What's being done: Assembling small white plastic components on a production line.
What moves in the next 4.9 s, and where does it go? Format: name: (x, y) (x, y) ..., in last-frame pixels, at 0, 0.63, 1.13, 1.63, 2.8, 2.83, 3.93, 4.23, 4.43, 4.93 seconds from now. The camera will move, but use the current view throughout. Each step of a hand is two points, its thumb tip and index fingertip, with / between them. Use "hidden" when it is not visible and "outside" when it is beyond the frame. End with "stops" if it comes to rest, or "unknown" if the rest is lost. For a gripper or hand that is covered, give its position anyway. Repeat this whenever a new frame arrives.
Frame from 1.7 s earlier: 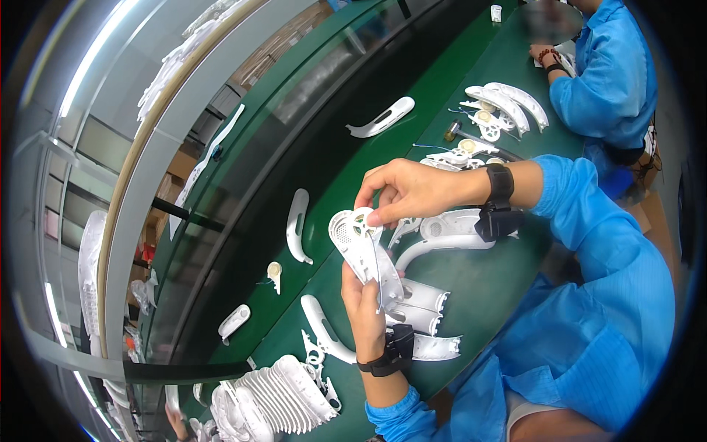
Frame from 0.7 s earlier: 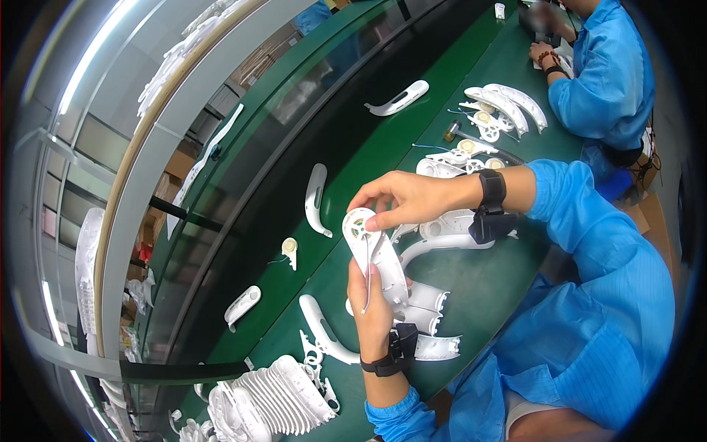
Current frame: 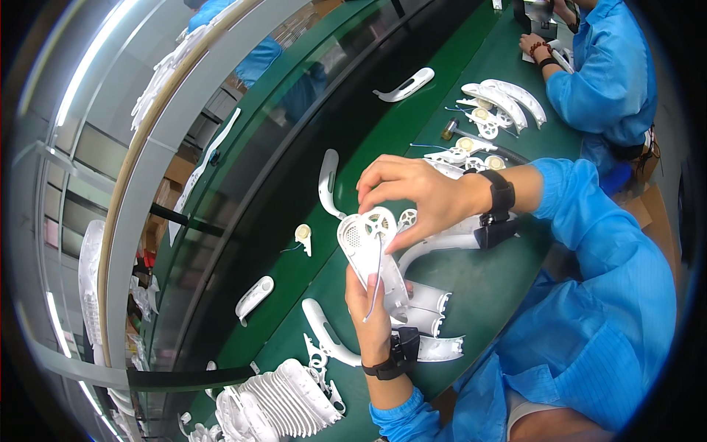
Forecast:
white curved plastic shell: (370, 263) (309, 277) (47, 221) (101, 191) stops
white wired speaker insert: (378, 227) (450, 267) (445, 270) stops
white curved plastic shell: (328, 182) (328, 182) (328, 182) (361, 130) (303, 297) (302, 297) (358, 271) (361, 268) (359, 269) (365, 273)
white wired speaker insert: (303, 234) (303, 234) (303, 234) (303, 234) (355, 163) (355, 163) (340, 237) (341, 236) (341, 237) (349, 226)
left hand: (372, 270)/(372, 250) (313, 286)/(303, 272) (57, 236)/(39, 228) (84, 204)/(63, 195) (284, 318)/(306, 278) (285, 317)/(306, 277) (357, 279)/(352, 260) (353, 273)/(358, 261) (353, 274)/(358, 261) (338, 283)/(366, 268)
right hand: (390, 246)/(370, 210) (459, 271)/(435, 256) (449, 252)/(427, 245) (371, 188)/(356, 162) (345, 170)/(359, 153) (347, 168)/(361, 152) (354, 244)/(331, 238) (354, 244)/(332, 227) (360, 251)/(331, 230) (368, 244)/(337, 217)

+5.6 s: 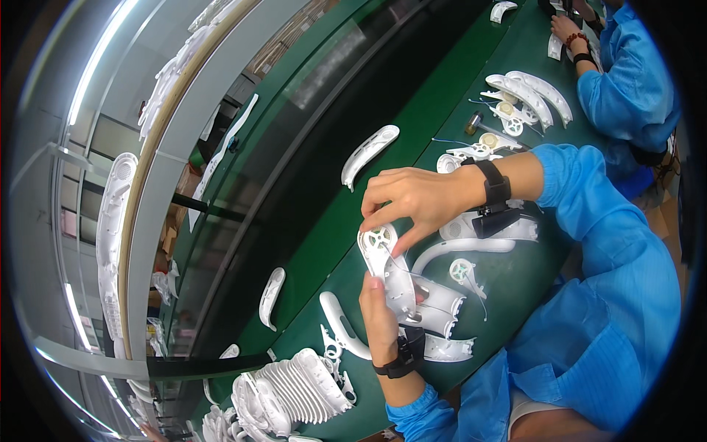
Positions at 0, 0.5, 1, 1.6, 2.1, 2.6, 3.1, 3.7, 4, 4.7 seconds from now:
white curved plastic shell: (391, 273) (393, 274) (394, 271) (422, 246) (353, 172) (377, 146) stops
white wired speaker insert: (378, 241) (379, 243) (384, 240) (406, 221) hidden hidden hidden hidden hidden hidden
white curved plastic shell: (368, 152) (368, 152) (368, 152) (368, 152) (368, 152) (399, 114) (347, 237) (334, 301) (323, 308) (349, 291)
white wired speaker insert: (426, 223) (426, 223) (426, 223) (426, 223) (426, 223) (426, 223) (425, 221) (424, 219) (409, 208) (364, 259)
left hand: (371, 276)/(390, 262) (382, 273)/(395, 267) (385, 274)/(401, 266) (393, 269)/(409, 265) (339, 297)/(317, 288) (364, 294)/(356, 282) (352, 289)/(372, 269) (348, 296)/(357, 281) (354, 294)/(362, 281) (381, 300)/(376, 275)
right hand: (401, 252)/(371, 232) (399, 253)/(371, 234) (387, 245)/(388, 241) (378, 237)/(386, 242) (358, 123)/(367, 130) (423, 99)/(401, 87) (396, 235)/(377, 249) (435, 224)/(417, 209) (423, 218)/(406, 204) (379, 265)/(352, 251)

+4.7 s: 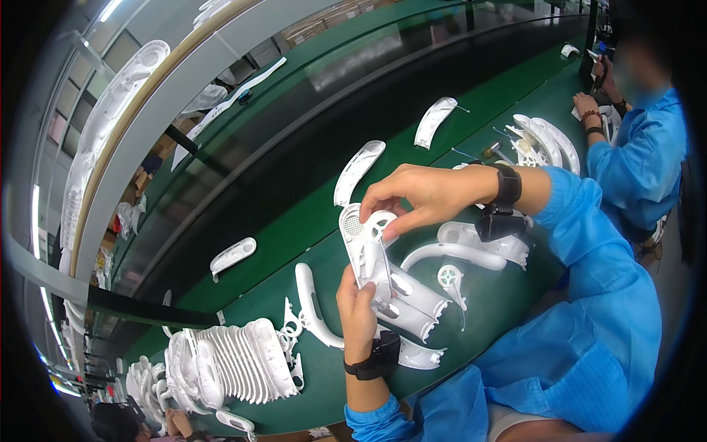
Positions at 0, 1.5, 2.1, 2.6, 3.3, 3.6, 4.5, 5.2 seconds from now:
white wired speaker insert: (450, 277) (450, 277) (450, 277) (450, 277) (450, 277) (450, 277) (407, 225) (380, 223)
white curved plastic shell: (363, 252) (378, 263) (347, 274) (360, 153) (433, 114) stops
white curved plastic shell: (358, 170) (358, 170) (358, 170) (358, 170) (398, 146) (351, 239) (374, 240) (398, 253)
left hand: (369, 284)/(369, 258) (366, 273)/(385, 276) (369, 258)/(378, 262) (322, 267)/(313, 248) (337, 259)/(345, 247) (312, 260)/(342, 247) (348, 263)/(351, 242) (367, 257)/(375, 253)
right hand: (390, 240)/(365, 219) (376, 238)/(369, 230) (360, 234)/(362, 234) (376, 133)/(379, 139) (398, 191)/(396, 187) (378, 285)/(362, 287) (424, 243)/(397, 214) (395, 241)/(374, 213)

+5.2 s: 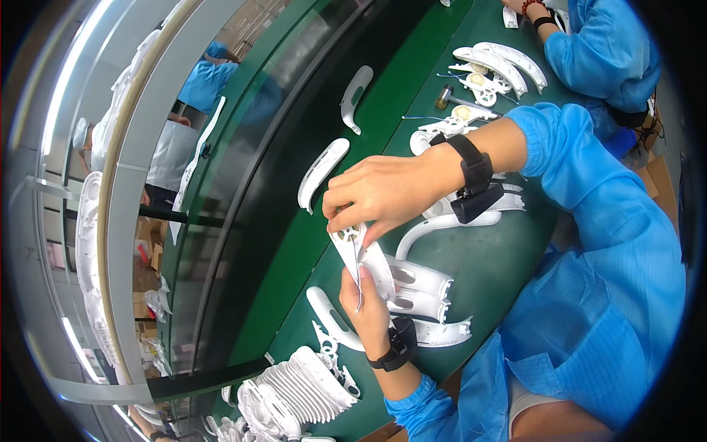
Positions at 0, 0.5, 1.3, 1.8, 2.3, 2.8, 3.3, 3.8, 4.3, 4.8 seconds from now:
white wired speaker insert: (349, 235) (354, 231) (365, 227) (330, 190) hidden hidden hidden hidden hidden hidden
white curved plastic shell: (370, 265) (372, 261) (378, 257) (321, 216) (365, 133) stops
white curved plastic shell: (321, 171) (321, 171) (321, 171) (321, 171) (366, 105) (380, 235) (375, 255) (380, 255) (376, 260) (413, 257)
white wired speaker insert: (464, 114) (464, 114) (464, 114) (464, 114) (464, 114) (464, 114) (464, 114) (470, 116) (436, 108) (417, 226)
left hand: (358, 266)/(366, 256) (361, 268)/(373, 260) (371, 273)/(382, 266) (329, 284)/(299, 271) (351, 268)/(344, 253) (355, 269)/(362, 246) (372, 270)/(370, 249) (370, 275)/(362, 251) (372, 273)/(370, 251) (392, 279)/(395, 256)
right hand: (375, 243)/(340, 229) (365, 243)/(363, 233) (355, 243)/(362, 241) (317, 181)/(332, 200) (376, 109)/(372, 106) (417, 239)/(411, 235) (467, 109)/(462, 107) (470, 121)/(459, 113) (447, 126)/(426, 105) (429, 222)/(404, 230)

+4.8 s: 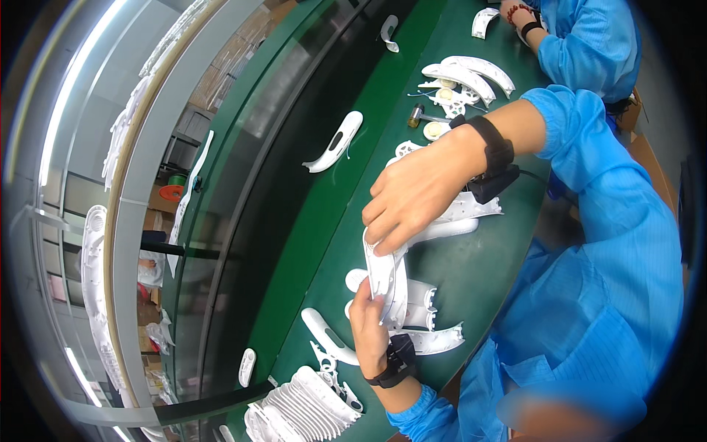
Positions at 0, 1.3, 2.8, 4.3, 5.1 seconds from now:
white curved plastic shell: (388, 274) (379, 278) (309, 227) (358, 114) (358, 114)
white wired speaker insert: (378, 245) (375, 248) (328, 179) hidden hidden
white curved plastic shell: (246, 367) (246, 367) (246, 367) (258, 305) (334, 260)
white wired speaker insert: (407, 150) (407, 150) hidden (384, 119) (344, 226)
left hand: (376, 297)/(378, 276) (374, 285)/(376, 277) (336, 295)/(309, 284) (257, 310)/(259, 307) (343, 302)/(331, 277)
right hand: (399, 240)/(377, 250) (398, 254)/(370, 242) (313, 168)/(328, 183) (384, 132)/(373, 119) (353, 231)/(343, 221)

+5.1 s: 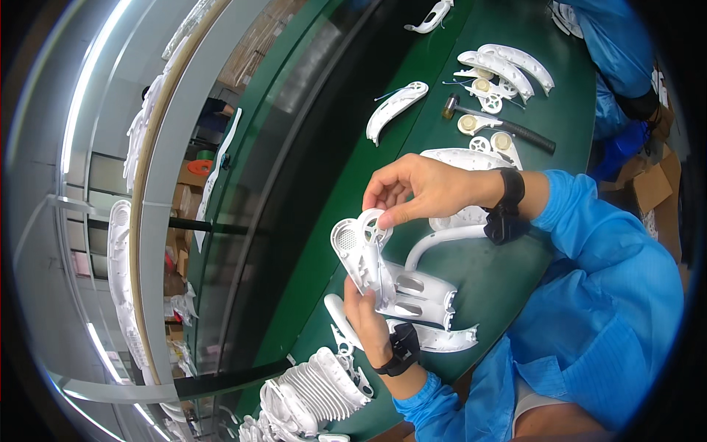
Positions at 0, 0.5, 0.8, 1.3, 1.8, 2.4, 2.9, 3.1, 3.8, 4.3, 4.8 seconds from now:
white curved plastic shell: (360, 261) (375, 260) (378, 260) (382, 260) (384, 262) (384, 264) (391, 266) (389, 270) (371, 183) (380, 120) (380, 120)
white wired speaker insert: (373, 228) (371, 234) (370, 233) (375, 232) (378, 236) (377, 239) (382, 242) (378, 244) (389, 155) hidden hidden
white curved plastic shell: (341, 320) (341, 320) (341, 320) (341, 320) (341, 320) (341, 320) (341, 320) (341, 320) (341, 320) (341, 320) (358, 312)
left hand: (367, 291)/(357, 264) (373, 277)/(371, 262) (376, 275)/(375, 264) (378, 274)/(377, 264) (380, 273)/(378, 262) (371, 277)/(380, 272) (377, 280)/(389, 279) (377, 282)/(388, 284) (330, 300)/(313, 288) (344, 329)/(331, 334) (372, 321)/(357, 314)
right hand: (382, 228)/(373, 215) (384, 238)/(377, 225) (384, 236)/(372, 215) (384, 238)/(370, 220) (396, 251)/(373, 233) (389, 253)/(370, 231) (388, 256)/(385, 246) (382, 255)/(383, 247) (377, 144)/(383, 162) (466, 133)/(446, 129) (469, 135)/(462, 116)

